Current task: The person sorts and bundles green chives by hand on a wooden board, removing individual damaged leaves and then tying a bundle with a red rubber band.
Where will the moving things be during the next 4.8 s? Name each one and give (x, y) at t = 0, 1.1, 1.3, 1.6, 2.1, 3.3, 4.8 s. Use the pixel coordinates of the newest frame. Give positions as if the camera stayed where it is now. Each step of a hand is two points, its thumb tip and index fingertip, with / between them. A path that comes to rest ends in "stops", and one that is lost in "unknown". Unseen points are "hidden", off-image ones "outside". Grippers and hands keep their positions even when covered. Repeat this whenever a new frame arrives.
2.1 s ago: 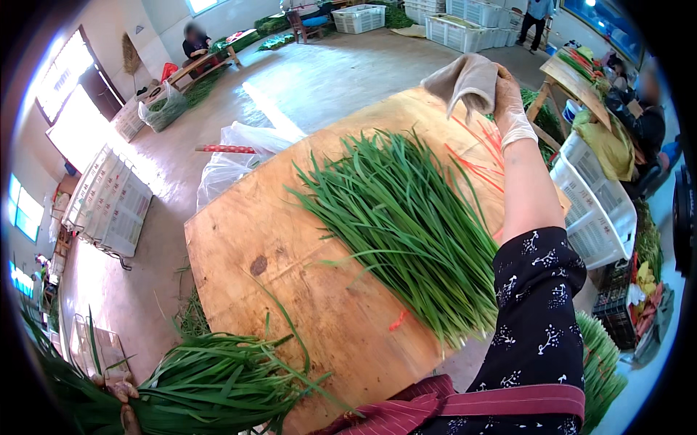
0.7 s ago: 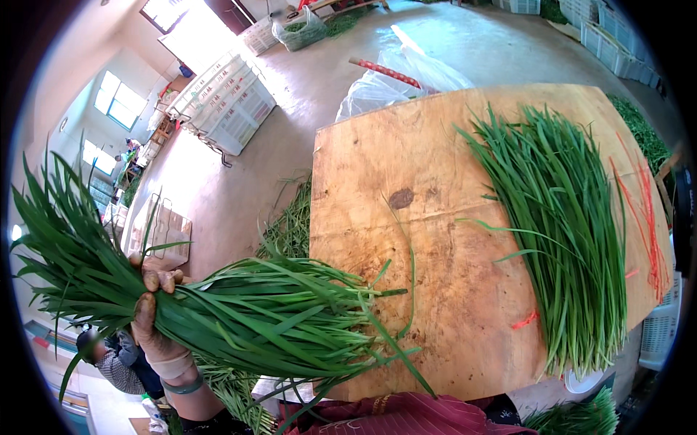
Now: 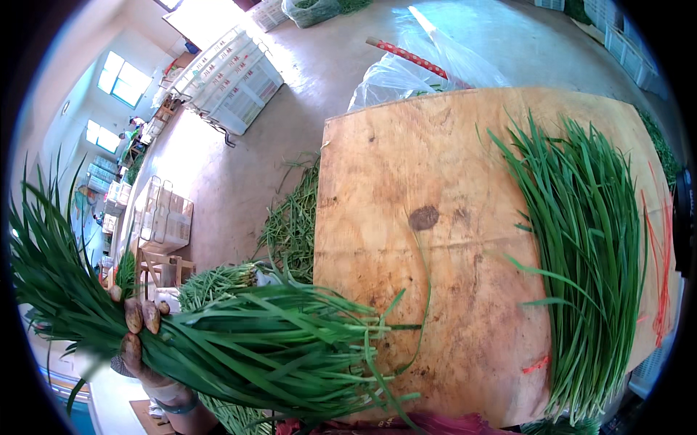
bunch of green chives: (191, 339) (193, 393) (175, 390) (185, 392) outside (106, 280) (143, 320)
left hand: (136, 339)/(117, 289) (148, 377)/(130, 346) (154, 374)/(128, 337) (163, 375)/(133, 324) unknown

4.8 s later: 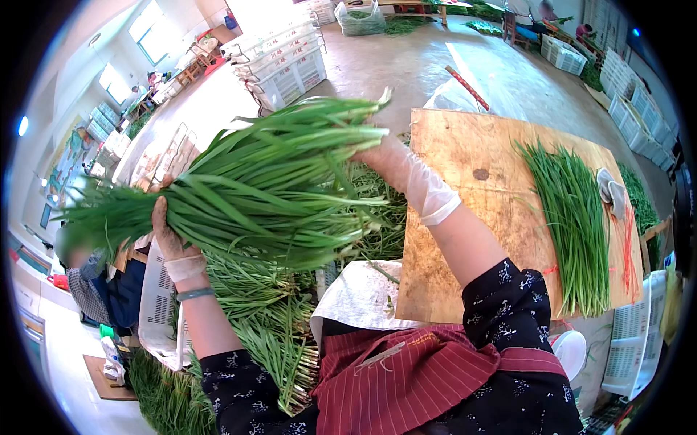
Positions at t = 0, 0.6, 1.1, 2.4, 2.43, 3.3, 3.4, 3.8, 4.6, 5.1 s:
bunch of green chives: (240, 196) (237, 230) (230, 223) (220, 241) (219, 242) (225, 236) (226, 238) (221, 230) (219, 241) (222, 250)
left hand: (161, 201)/(161, 188) (156, 233)/(153, 217) (154, 230)/(150, 218) (147, 248)/(144, 232) (147, 246)/(144, 230) (151, 234)/(150, 223) (153, 233)/(152, 221) (146, 242)/(144, 226) (143, 249)/(139, 233) (140, 256)/(131, 237)
right hand: (330, 166)/(318, 141) (398, 200)/(385, 202) (321, 209)/(321, 178) (394, 193)/(387, 178) (389, 186)/(384, 166) (380, 165)/(374, 167) (356, 179)/(364, 160) (331, 230)/(326, 231) (329, 180)/(316, 188) (317, 180)/(317, 180)

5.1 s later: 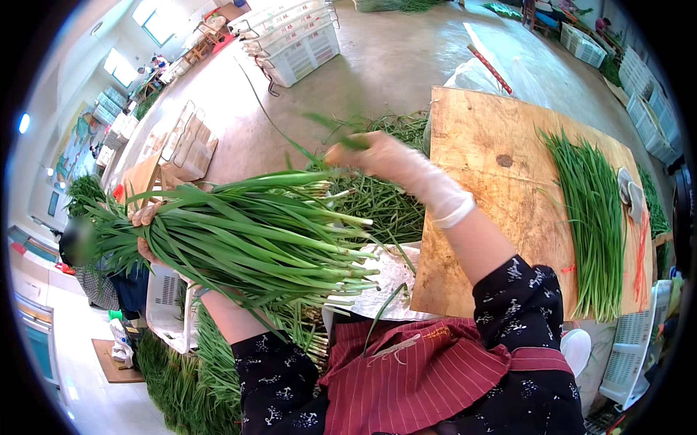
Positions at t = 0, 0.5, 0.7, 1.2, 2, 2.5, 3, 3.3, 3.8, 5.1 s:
bunch of green chives: (229, 234) (226, 244) (225, 240) (227, 208) (237, 210) (236, 212) (240, 209) (237, 214) (233, 221) (241, 224)
left hand: (140, 244)/(130, 224) (126, 250)/(117, 229) (129, 236)/(122, 213) (152, 216)/(152, 202) (160, 205)/(166, 188) (157, 220)/(161, 202) (162, 220)/(171, 202) (158, 225)/(168, 209) (160, 225)/(163, 211) (163, 220)/(169, 196)
right hand: (337, 159)/(335, 158) (402, 133)/(397, 130) (347, 161)/(338, 140) (369, 188)/(360, 207) (331, 180)/(312, 163) (441, 110)/(418, 120) (326, 167)/(317, 145) (403, 122)/(389, 112) (389, 129)/(381, 121) (327, 111)/(323, 106)

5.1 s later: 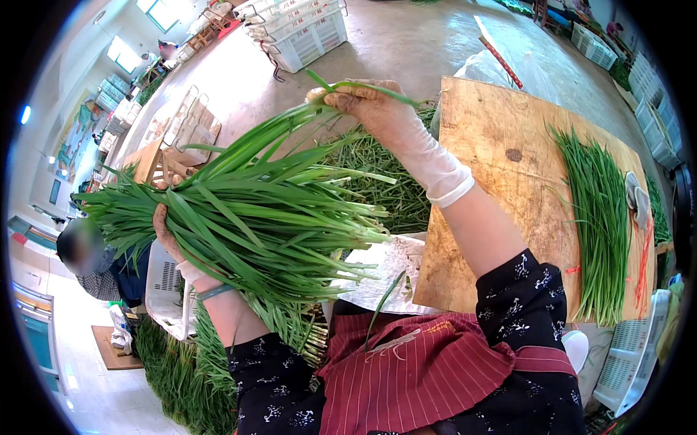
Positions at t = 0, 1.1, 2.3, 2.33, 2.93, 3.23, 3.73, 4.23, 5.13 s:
bunch of green chives: (240, 212) (242, 215) (236, 208) (237, 208) (243, 199) (238, 196) (234, 188) (214, 144) (220, 87)
left hand: (161, 208)/(167, 184) (164, 212)/(167, 192) (159, 223)/(168, 205) (159, 223)/(169, 205) (173, 215)/(178, 197) (166, 215)/(173, 202) (172, 216)/(161, 202) (142, 172)/(135, 162) (124, 82)/(133, 68)
right hand: (329, 97)/(325, 92) (405, 121)/(395, 111) (360, 160)/(350, 143) (353, 166)/(343, 150) (325, 201)/(318, 194) (413, 127)/(395, 110) (443, 110)/(415, 99) (340, 201)/(333, 198) (352, 189)/(338, 177)

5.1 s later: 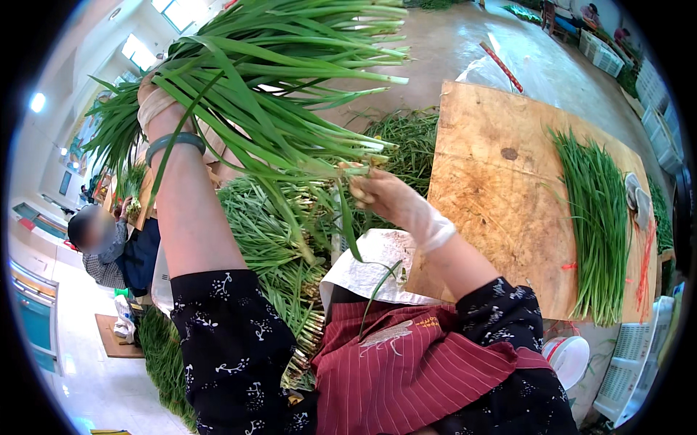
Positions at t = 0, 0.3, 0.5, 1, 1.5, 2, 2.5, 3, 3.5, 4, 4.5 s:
bunch of green chives: (240, 82) (254, 80) (264, 81) (249, 91) (244, 100) (241, 100) (229, 113) (225, 112) (213, 100) (226, 81) (228, 88)
left hand: (154, 70)/(162, 60) (171, 64)/(183, 54) (181, 64)/(194, 58) (183, 74)/(193, 72) (177, 82)/(188, 77) (175, 80)/(181, 80) (163, 95)/(168, 95) (154, 103)/(158, 98) (143, 101)/(157, 93) (154, 80)/(157, 75) (156, 77)/(164, 69)
right hand: (354, 178)/(342, 167) (385, 179)/(367, 161) (364, 145)/(351, 153) (435, 179)/(430, 202) (335, 134)/(345, 117) (367, 118)/(361, 121) (410, 246)/(395, 219) (384, 119)/(380, 111) (429, 138)/(437, 134) (401, 160)/(393, 158) (339, 197)/(330, 184)

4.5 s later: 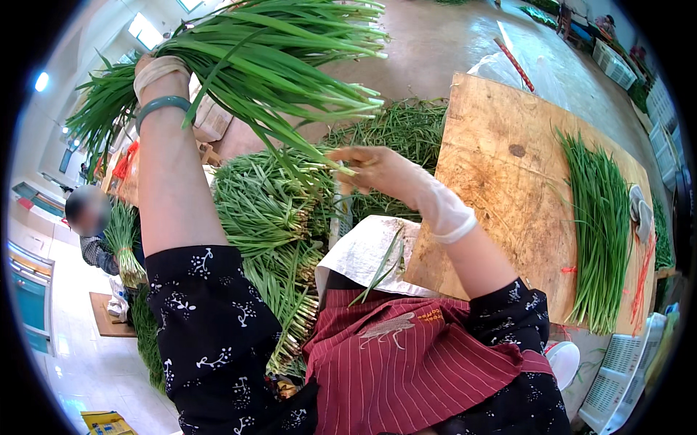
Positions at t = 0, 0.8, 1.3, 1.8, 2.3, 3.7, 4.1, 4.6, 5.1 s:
bunch of green chives: (234, 63) (244, 41) (251, 37) (262, 29) (272, 29) (202, 107) (219, 148) (231, 168) (232, 175)
left hand: (161, 49)/(170, 42) (170, 28)/(169, 29) (162, 10)/(167, 5) outside outside (122, 122)/(132, 113) (167, 164)/(161, 150) (160, 186)/(170, 163) (166, 199)/(172, 175)
right hand: (342, 178)/(333, 165) (325, 136)/(315, 146) (338, 238)/(340, 228) (326, 187)/(320, 153) (317, 195)/(309, 189) (358, 196)/(355, 136) (410, 198)/(402, 206) (327, 234)/(315, 212) (390, 156)/(376, 127)

